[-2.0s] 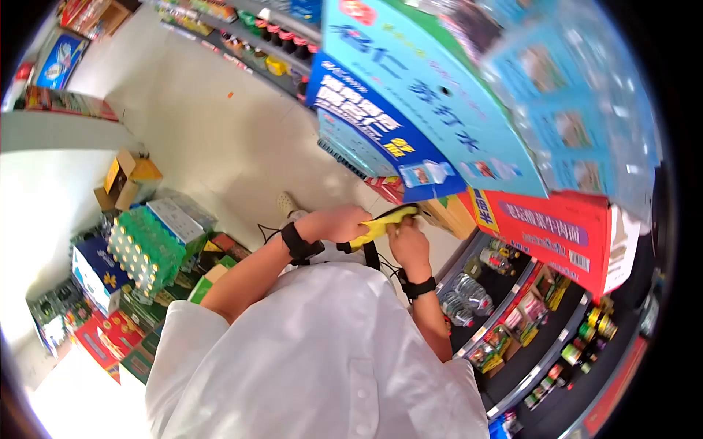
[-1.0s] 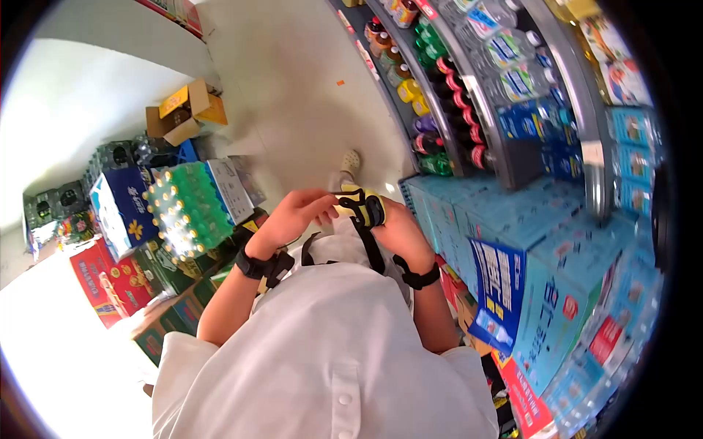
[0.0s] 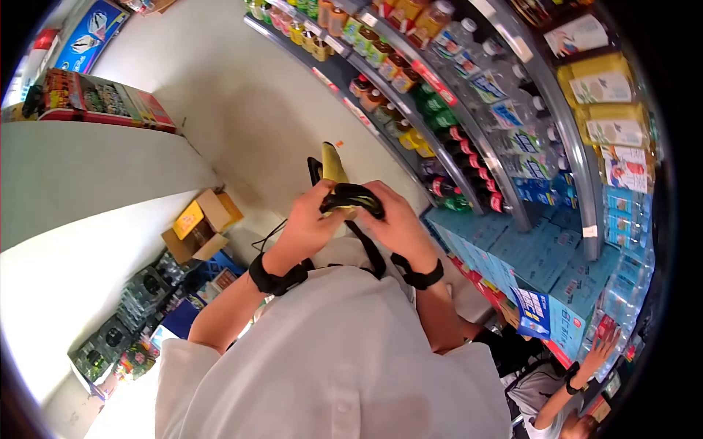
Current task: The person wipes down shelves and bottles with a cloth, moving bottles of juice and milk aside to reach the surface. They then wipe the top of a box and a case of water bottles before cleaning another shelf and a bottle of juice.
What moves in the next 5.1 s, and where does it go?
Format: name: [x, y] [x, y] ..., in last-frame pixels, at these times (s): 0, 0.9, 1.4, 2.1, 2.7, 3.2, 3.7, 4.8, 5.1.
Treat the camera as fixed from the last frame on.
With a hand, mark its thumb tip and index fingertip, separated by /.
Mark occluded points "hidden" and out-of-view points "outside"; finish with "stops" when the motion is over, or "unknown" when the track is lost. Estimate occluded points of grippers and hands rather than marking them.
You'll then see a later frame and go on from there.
yellow and black cleaning cloth: [343, 190] [342, 6] outside outside outside outside outside [367, 10] outside
pink juice bottle with white cap: hidden hidden hidden hidden hidden hidden outside [518, 304] [526, 330]
left hand: [340, 205]/[339, 188] [341, 21]/[345, 10] outside outside outside unknown
right hand: [359, 208]/[360, 188] [364, 19]/outside outside outside outside outside outside [511, 282]/[523, 289] [522, 316]/[535, 324]

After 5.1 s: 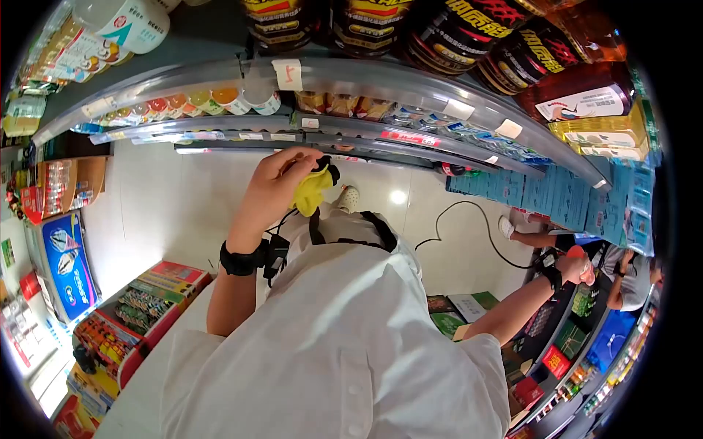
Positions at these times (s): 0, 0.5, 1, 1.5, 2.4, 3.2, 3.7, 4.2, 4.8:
yellow and black cleaning cloth: [314, 184] [323, 184] [307, 181] [328, 202] [333, 246] [369, 305] [424, 228] [311, 220] [104, 194]
pink juice bottle with white cap: [579, 260] [586, 242] [585, 249] [585, 245] [585, 250] [595, 249] [587, 247] [522, 217] [143, 17]
left hand: [312, 157]/[319, 153] [320, 161]/[324, 152] [305, 157]/[310, 148] [325, 178]/[336, 141] [210, 411]/[84, 277] unknown
right hand: [571, 250]/[583, 252] [578, 229]/[585, 231] [579, 236]/[594, 242] [578, 230]/[596, 235] [579, 235]/[594, 237] [585, 241]/[598, 239] [590, 240]/[597, 237] [501, 242]/[515, 204] [140, 109]/[171, 7]

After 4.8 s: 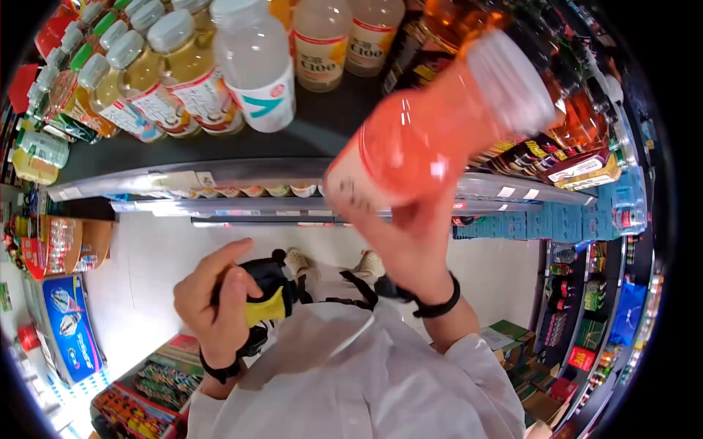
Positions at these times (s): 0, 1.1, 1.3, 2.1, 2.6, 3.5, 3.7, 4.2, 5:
yellow and black cleaning cloth: [261, 292] [278, 230] [302, 234] [285, 188] [189, 194] [255, 201] [258, 208] [192, 222] [104, 217]
pink juice bottle with white cap: [423, 137] [350, 62] stops
left hand: [233, 265]/[244, 240] [273, 248]/[289, 216] [299, 249]/[294, 196] [272, 207]/[269, 182] [174, 218]/[182, 190] [253, 232]/[254, 216] [253, 240]/[247, 221] [198, 272]/[182, 245] [109, 261]/[103, 241]
right hand: [338, 207]/[395, 119] [289, 245]/[293, 206] [319, 242]/[315, 205] [287, 202]/[300, 156] [200, 194]/[198, 155] [269, 193]/[260, 154] [268, 194]/[259, 161] [199, 202]/[179, 170] [109, 202]/[95, 176]

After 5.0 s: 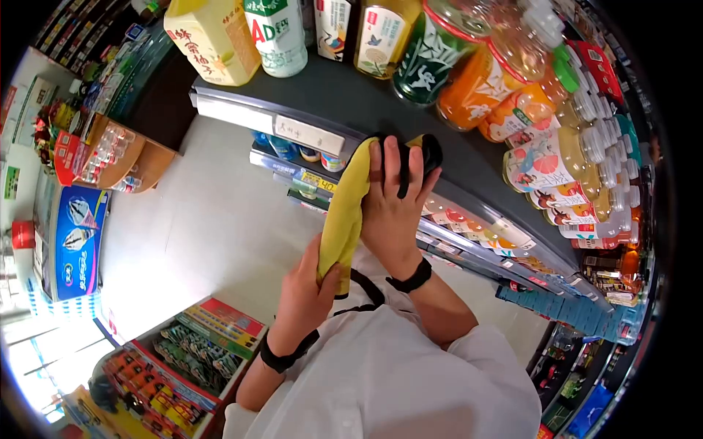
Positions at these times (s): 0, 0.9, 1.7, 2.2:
yellow and black cleaning cloth: [357, 203] [147, 269] [82, 281] [61, 263]
left hand: [338, 265]/[327, 231] [140, 276]/[137, 274] [81, 287]/[82, 286] [58, 263]/[59, 266]
right hand: [365, 183]/[374, 142] [156, 265]/[140, 261] [84, 273]/[77, 275] [64, 259]/[62, 261]

